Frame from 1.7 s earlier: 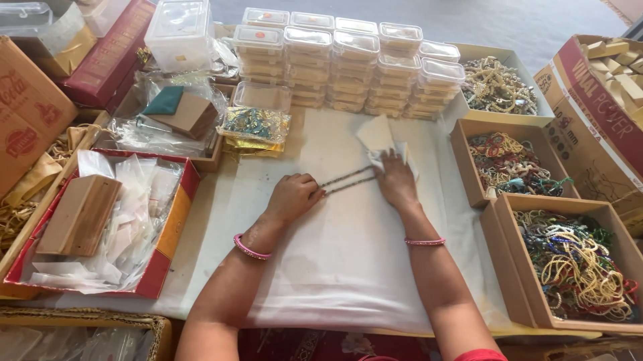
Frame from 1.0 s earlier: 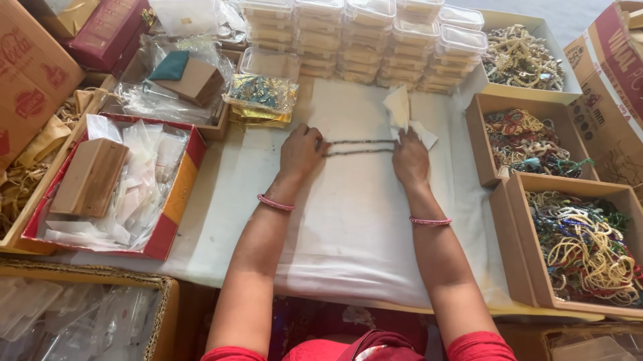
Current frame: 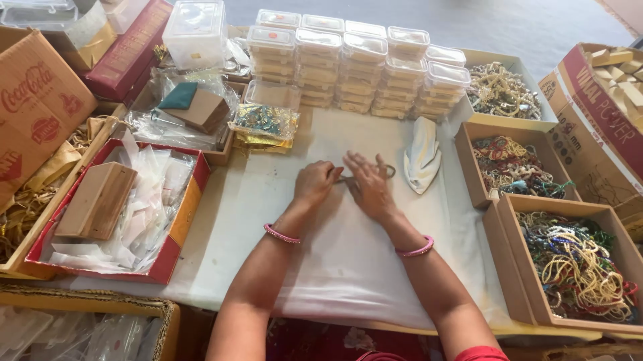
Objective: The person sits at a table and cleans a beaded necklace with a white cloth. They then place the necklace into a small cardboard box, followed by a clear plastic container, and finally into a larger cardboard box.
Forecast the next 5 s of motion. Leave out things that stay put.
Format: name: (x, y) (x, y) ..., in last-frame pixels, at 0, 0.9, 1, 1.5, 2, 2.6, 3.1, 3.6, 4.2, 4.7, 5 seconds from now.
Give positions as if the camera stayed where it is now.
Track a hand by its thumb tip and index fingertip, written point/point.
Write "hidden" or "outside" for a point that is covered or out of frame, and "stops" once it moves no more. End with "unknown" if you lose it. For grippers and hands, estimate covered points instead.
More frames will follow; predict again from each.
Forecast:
dark beaded necklace: (354, 178) (341, 175) (344, 186) (340, 171) (342, 173) (340, 169) (343, 174) (343, 174) (341, 181) stops
left hand: (341, 170)/(333, 175) (342, 163)/(346, 160) (347, 167)/(346, 171) (338, 169)/(343, 155) (345, 168)/(348, 170) (345, 166)/(345, 167) (338, 173)/(342, 178) (339, 175)/(333, 159) (165, 171)/(165, 169) (172, 172)/(160, 163) (179, 176)/(165, 165)
right hand: (351, 181)/(349, 157) (343, 187)/(345, 181) (345, 186)/(346, 178) (342, 191)/(350, 185) (348, 179)/(358, 174) (347, 186)/(343, 181) (349, 180)/(351, 166) (348, 177)/(347, 164) (345, 183)/(342, 168) stops

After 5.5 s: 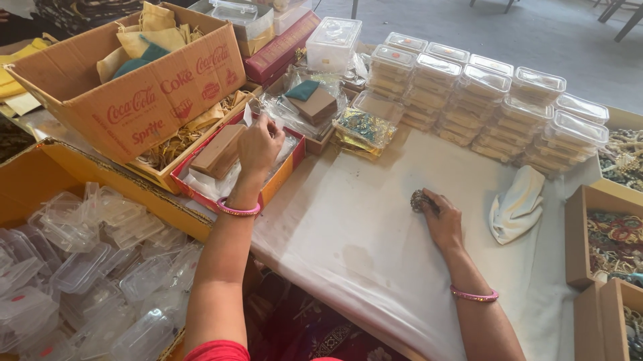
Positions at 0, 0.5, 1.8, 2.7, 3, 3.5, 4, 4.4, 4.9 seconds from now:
dark beaded necklace: (419, 201) (438, 198) (418, 204) (418, 206) (419, 207) (415, 209) (413, 212) (418, 212) (406, 214)
small clear plastic bag: (263, 114) (411, 184) (419, 191) (415, 195) (419, 197) (415, 195) (414, 198) (420, 206) (407, 212)
left hand: (280, 128)/(274, 129) (405, 193)/(409, 179) (414, 197)/(412, 196) (414, 192)/(406, 184) (413, 194)/(410, 183) (409, 188)/(405, 178) (412, 194)/(413, 184) (413, 204)/(422, 193) (413, 236)/(430, 199)
right hand: (422, 203)/(425, 189) (440, 202)/(444, 189) (427, 209)/(423, 191) (429, 210)/(421, 193) (430, 212)/(421, 193) (429, 216)/(419, 203) (424, 218)/(420, 210) (425, 215)/(422, 204) (405, 223)/(406, 212)

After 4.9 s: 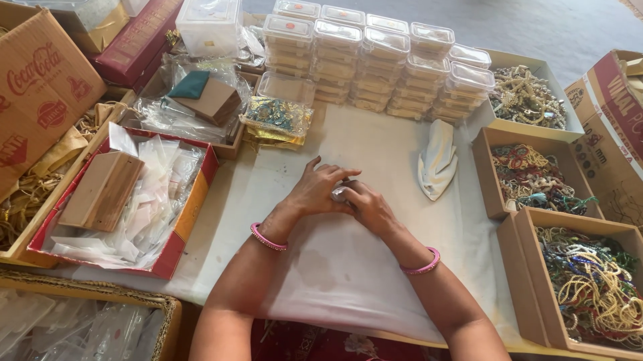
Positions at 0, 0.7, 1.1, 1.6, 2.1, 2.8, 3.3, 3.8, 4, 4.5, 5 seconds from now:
left hand: (353, 214)/(359, 173) (339, 196)/(335, 174) (352, 201)/(344, 178) (351, 197)/(347, 182) (345, 191)/(347, 161) (351, 196)/(344, 145) (349, 197)/(348, 149) (348, 196)/(348, 151) (350, 193)/(344, 162) (346, 179)/(344, 174) (341, 169)/(348, 167)
right hand: (342, 204)/(340, 193) (353, 197)/(339, 186) (355, 184)/(356, 180) (348, 191)/(345, 185) (345, 195)/(341, 184) (348, 196)/(339, 179) (349, 191)/(346, 185) (341, 197)/(339, 188) (349, 187)/(349, 182) (357, 174)/(366, 157) (352, 177)/(355, 169)

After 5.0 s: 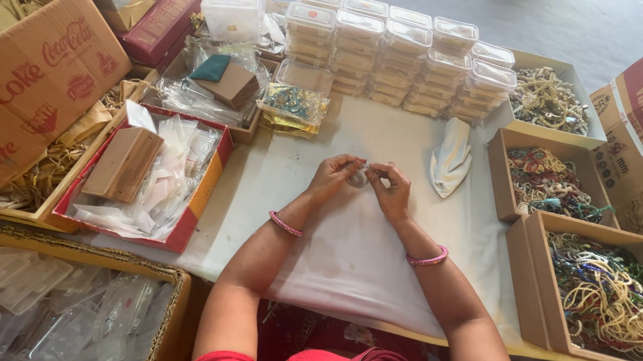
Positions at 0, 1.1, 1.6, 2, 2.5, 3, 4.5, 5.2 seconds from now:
dark beaded necklace: (358, 179) hidden (366, 173) (360, 170) (367, 175) stops
left hand: (359, 164)/(365, 163) (360, 167)/(367, 166) (362, 176)/(366, 154) (355, 167)/(352, 150) (165, 99)/(156, 80) (70, 166)/(57, 160) (80, 125)/(72, 123) (363, 163)/(349, 158)
right hand: (369, 172)/(372, 165) (358, 185)/(362, 171) (372, 168)/(376, 155) (368, 167)/(372, 168) (363, 178)/(368, 158) (362, 182)/(368, 160) (362, 184)/(368, 162) (380, 164)/(392, 145)

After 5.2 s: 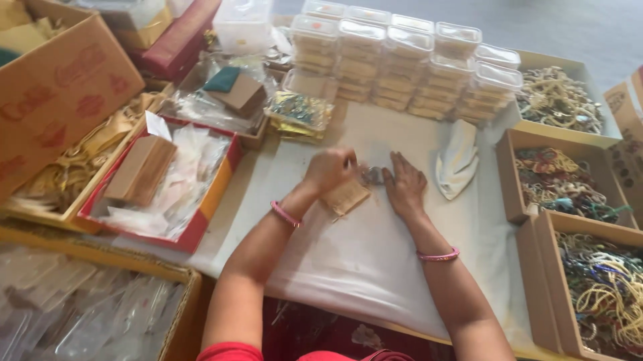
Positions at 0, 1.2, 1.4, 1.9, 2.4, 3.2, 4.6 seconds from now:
dark beaded necklace: (375, 176) (372, 190) (370, 183) hidden hidden hidden hidden
small clear plastic bag: (374, 175) (372, 190) (370, 183) (372, 191) hidden hidden hidden
beige drawstring pouch: (345, 195) (322, 173) (334, 165) (341, 164) (353, 167) (356, 173) (350, 167)
left hand: (365, 170)/(352, 165) (360, 185)/(356, 180) (364, 190)/(362, 182) (362, 193)/(359, 187) (354, 191)/(355, 186) (339, 202)/(336, 191) (341, 187)/(338, 183)
right hand: (385, 170)/(395, 151) (363, 191)/(369, 180) (366, 193)/(373, 166) (361, 204)/(365, 170) (361, 187)/(367, 166) (377, 201)/(381, 183) (358, 195)/(357, 191)

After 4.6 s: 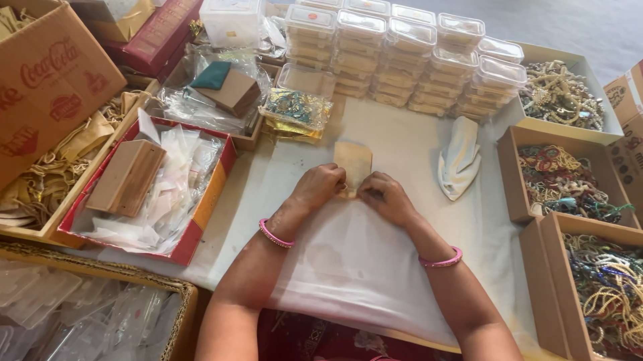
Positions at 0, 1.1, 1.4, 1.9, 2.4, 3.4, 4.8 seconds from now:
beige drawstring pouch: (353, 166) (368, 155) (358, 190) (356, 187) (355, 187) (358, 188) (361, 186)
left hand: (343, 187)/(340, 183) (359, 165)/(357, 159) (354, 190)/(358, 186) (344, 176)/(352, 170) (355, 182)/(345, 174) (360, 187)/(353, 181) (362, 187)/(358, 176)
right hand: (361, 195)/(361, 191) (373, 175)/(373, 164) (368, 198)/(366, 191) (364, 182)/(365, 172) (363, 182)/(368, 179) (367, 188)/(372, 166) (369, 186)/(372, 173)

